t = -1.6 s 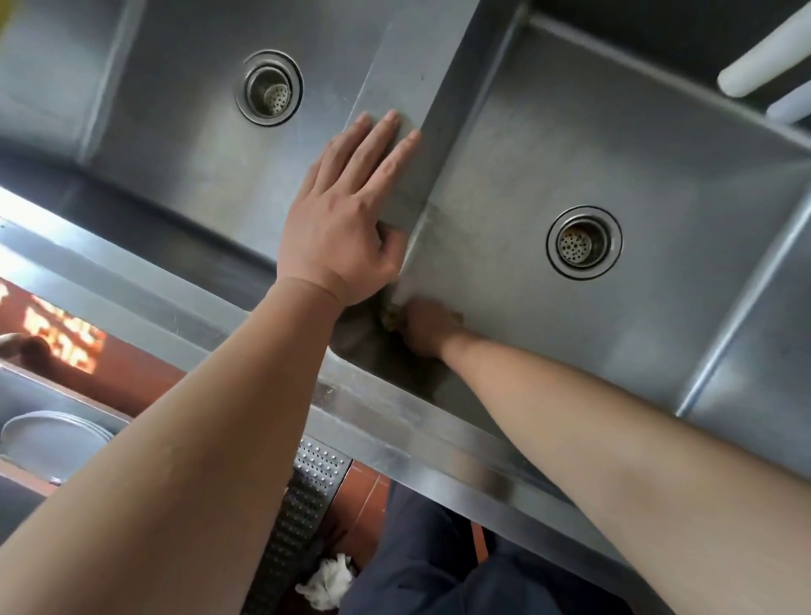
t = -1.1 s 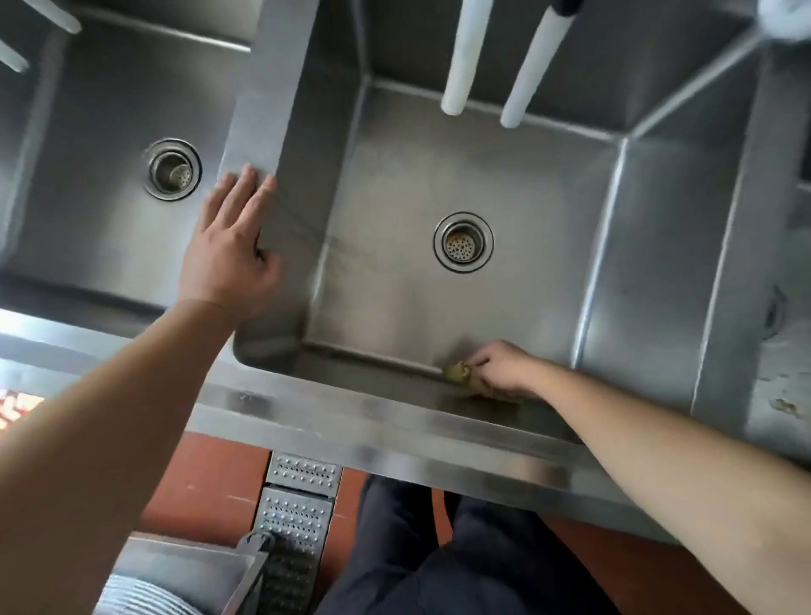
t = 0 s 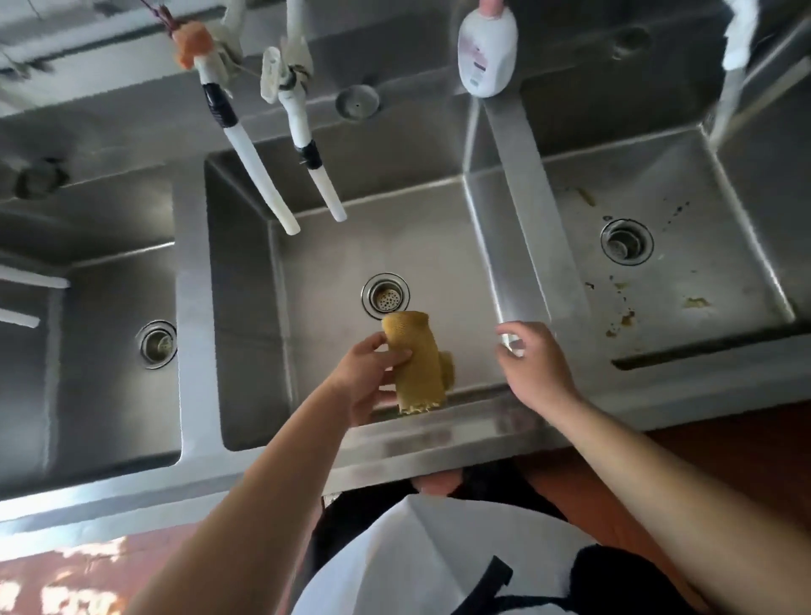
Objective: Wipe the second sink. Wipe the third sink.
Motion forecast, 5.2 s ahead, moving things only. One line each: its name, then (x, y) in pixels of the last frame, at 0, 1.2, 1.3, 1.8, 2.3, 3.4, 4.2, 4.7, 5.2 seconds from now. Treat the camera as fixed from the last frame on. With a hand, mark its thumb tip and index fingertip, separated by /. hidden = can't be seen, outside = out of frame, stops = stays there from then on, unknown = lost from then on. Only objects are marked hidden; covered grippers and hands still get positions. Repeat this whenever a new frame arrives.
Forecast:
yellow cleaning cloth: (417, 363) (499, 352) (495, 354) (403, 374) (410, 379) (386, 320) (525, 332) outside outside
left hand: (409, 355)/(411, 341) (473, 382)/(506, 380) (472, 386)/(500, 382) (382, 399)/(411, 400) (382, 380)/(411, 387) (386, 323)/(385, 300) (513, 329)/(524, 299) outside outside
right hand: (496, 348)/(491, 332) (523, 343)/(570, 308) (525, 344)/(571, 308) (522, 344)/(569, 308) (523, 347)/(569, 307) (526, 350)/(569, 309) (561, 363)/(582, 325) outside outside

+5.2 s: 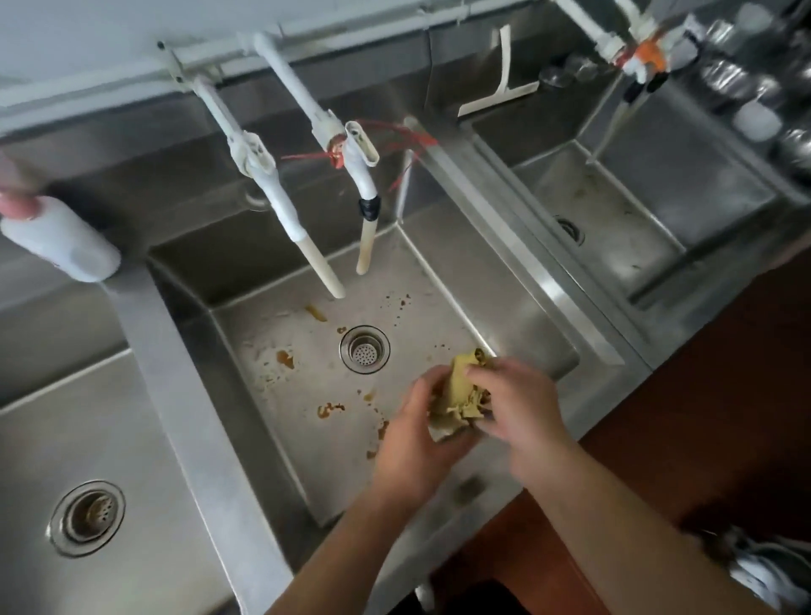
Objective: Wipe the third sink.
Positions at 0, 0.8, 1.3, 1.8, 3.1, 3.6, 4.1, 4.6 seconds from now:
yellow cleaning cloth: (461, 392) (417, 357) (357, 261) (368, 252) (438, 329) (363, 248) (412, 321) (450, 381)
left hand: (481, 434)/(458, 371) (414, 352)/(404, 360) (367, 275)/(371, 273) (390, 257)/(373, 243) (448, 346)/(451, 323) (390, 257)/(366, 244) (444, 337)/(419, 313) (445, 401)/(453, 372)
right hand: (463, 369)/(465, 363) (482, 225)/(477, 193) (471, 232)/(467, 198) (472, 228)/(468, 195) (472, 229)/(468, 195) (471, 229)/(468, 193) (471, 231)/(467, 196) (478, 236)/(473, 210)

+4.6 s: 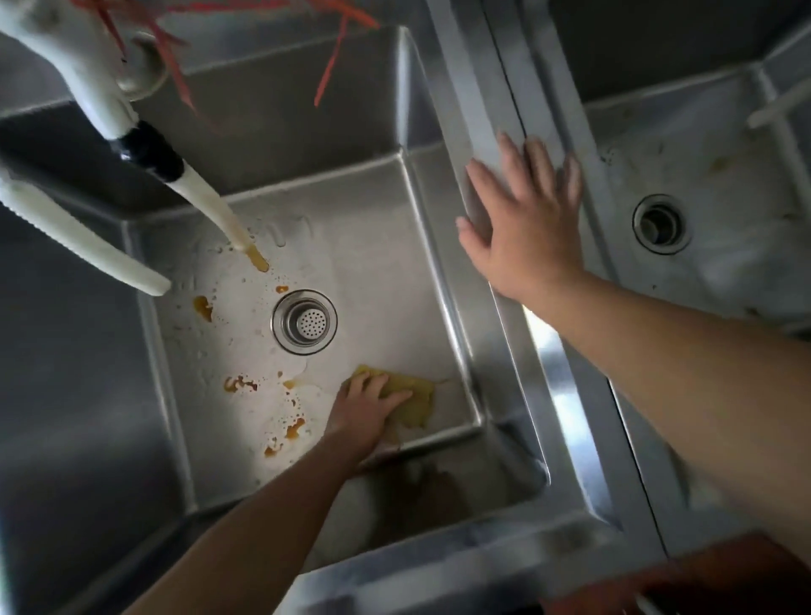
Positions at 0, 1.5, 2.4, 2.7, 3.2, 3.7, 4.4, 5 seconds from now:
yellow cleaning cloth: (398, 394) (414, 415) (406, 418) (384, 407) (296, 345) (378, 411) (268, 373) (341, 368)
left hand: (381, 418)/(407, 384) (398, 400)/(429, 392) (251, 440)/(219, 385) (259, 439)/(212, 379) stops
right hand: (466, 225)/(478, 171) (496, 450)/(517, 380) (411, 448)/(401, 428) (376, 422)/(376, 409) (295, 344)/(293, 336) (386, 432)/(385, 413) (273, 383)/(272, 381) (344, 362)/(334, 338)

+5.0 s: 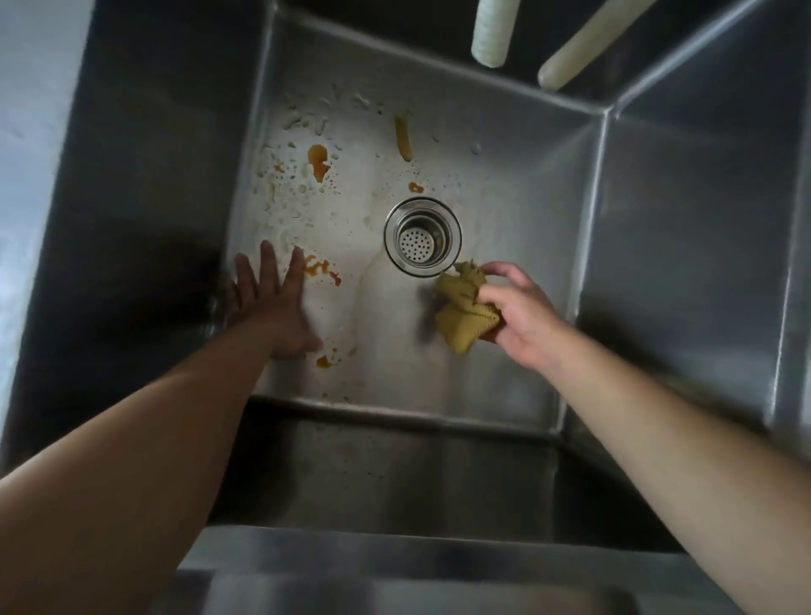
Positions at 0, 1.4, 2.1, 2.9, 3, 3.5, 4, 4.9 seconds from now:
yellow cleaning cloth: (465, 308) (452, 297) (407, 169) (490, 151) (461, 112) (378, 193) (411, 168) (319, 116)
left hand: (319, 347)/(296, 248) (198, 48)/outside (172, 44)/outside (161, 71)/outside (164, 64)/outside (159, 57)/outside (163, 78)/outside (152, 61)/outside
right hand: (473, 303)/(476, 271) (425, 301)/(484, 289) (396, 191)/(414, 139) (421, 159)/(495, 156) (396, 131)/(456, 94) (363, 248)/(363, 198) (343, 161)/(410, 147) (286, 178)/(281, 122)

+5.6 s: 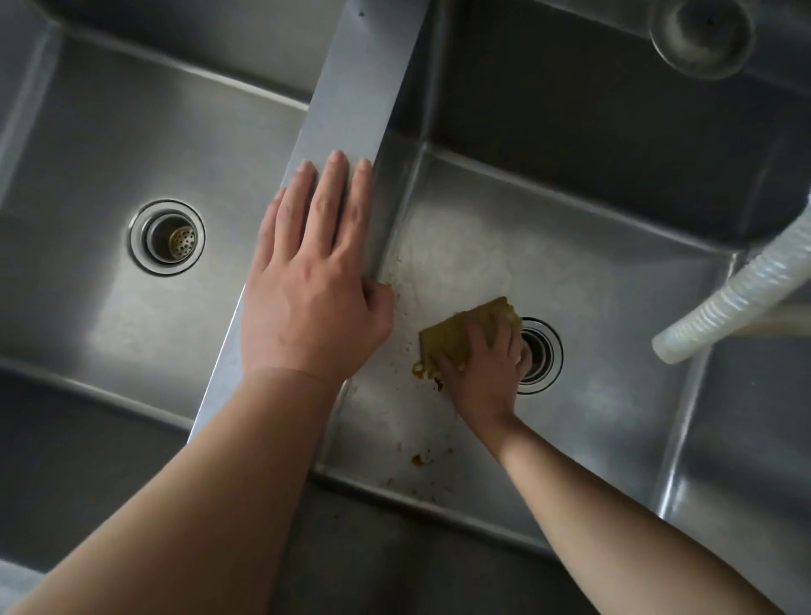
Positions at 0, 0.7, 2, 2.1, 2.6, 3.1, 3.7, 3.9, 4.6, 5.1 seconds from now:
yellow cleaning cloth: (464, 334) (533, 205) (566, 297) (553, 320) (581, 259) (425, 318) (437, 241) (423, 309) (415, 347) (483, 341)
right hand: (439, 356)/(460, 326) (530, 234)/(533, 207) (534, 323)/(536, 288) (535, 352)/(524, 314) (589, 278)/(598, 254) (424, 345)/(406, 313) (397, 279)/(395, 242) (394, 378)/(375, 354) (408, 412)/(399, 370) (480, 383)/(468, 366)

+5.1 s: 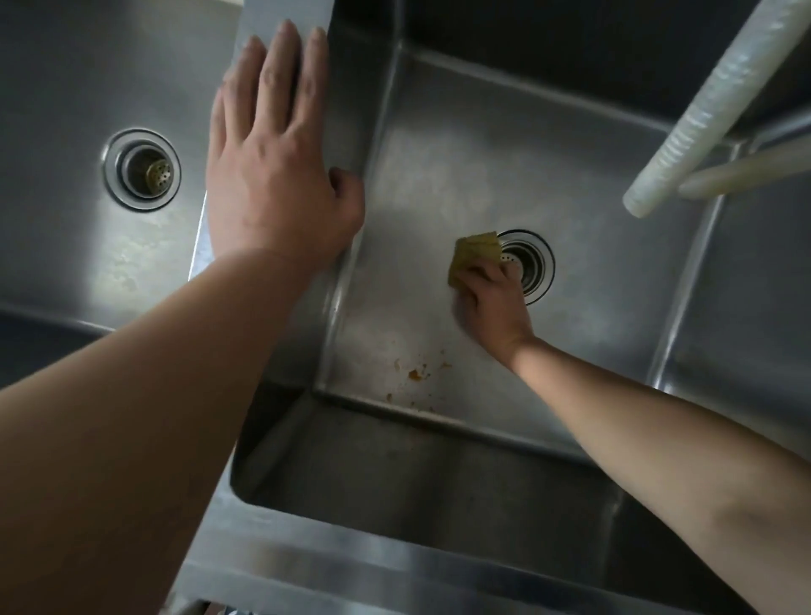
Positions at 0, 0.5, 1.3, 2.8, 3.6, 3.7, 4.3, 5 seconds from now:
yellow cleaning cloth: (474, 256) (342, 332) (502, 262) (490, 405) (537, 270) (563, 286) (633, 365) (584, 317)
left hand: (334, 167)/(299, 24) (332, 157)/(301, 27) (336, 155)/(304, 24) (337, 168)/(307, 30) (336, 173)/(311, 34) (336, 177)/(311, 34) (583, 386)/(587, 338) (564, 297)/(577, 285)
right hand: (472, 298)/(460, 283) (340, 387)/(332, 375) (506, 301)/(494, 288) (489, 425)/(500, 428) (541, 275)/(550, 253) (561, 291)/(569, 268) (641, 378)/(623, 341) (571, 317)/(579, 312)

